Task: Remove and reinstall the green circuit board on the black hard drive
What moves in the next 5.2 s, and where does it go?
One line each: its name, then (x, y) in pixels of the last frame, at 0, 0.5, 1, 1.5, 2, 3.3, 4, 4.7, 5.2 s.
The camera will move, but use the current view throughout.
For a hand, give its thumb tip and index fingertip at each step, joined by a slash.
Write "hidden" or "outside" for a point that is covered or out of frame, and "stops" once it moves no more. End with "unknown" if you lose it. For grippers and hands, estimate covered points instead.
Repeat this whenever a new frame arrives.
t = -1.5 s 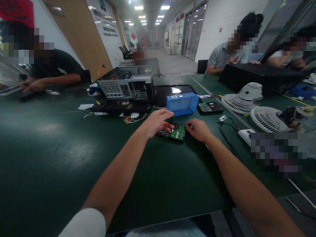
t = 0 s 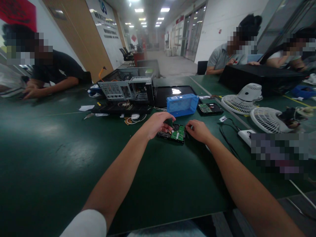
small dark green-handled screwdriver: (169, 122) (170, 122) (169, 125) (167, 117) (168, 117) (168, 117) (167, 115) (174, 119) (173, 121)
left hand: (173, 116)/(175, 119) (174, 115)/(175, 117) (177, 116)/(177, 119) (175, 116)/(177, 115) (174, 120)/(179, 116) (178, 119)/(178, 114) (173, 118)/(174, 112) (177, 123)/(180, 116) (179, 124)/(180, 118)

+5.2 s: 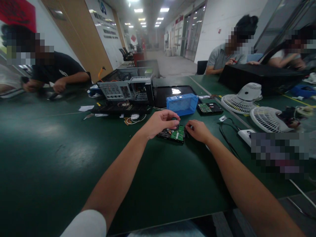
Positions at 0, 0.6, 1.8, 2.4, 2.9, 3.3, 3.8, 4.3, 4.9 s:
left hand: (179, 123)/(179, 118) (176, 118)/(178, 116) (174, 116)/(178, 115) (173, 112)/(178, 116) (176, 117)/(179, 116) (175, 116)/(178, 116) (173, 113)/(175, 115) (172, 114)/(176, 116) (170, 116)/(174, 120)

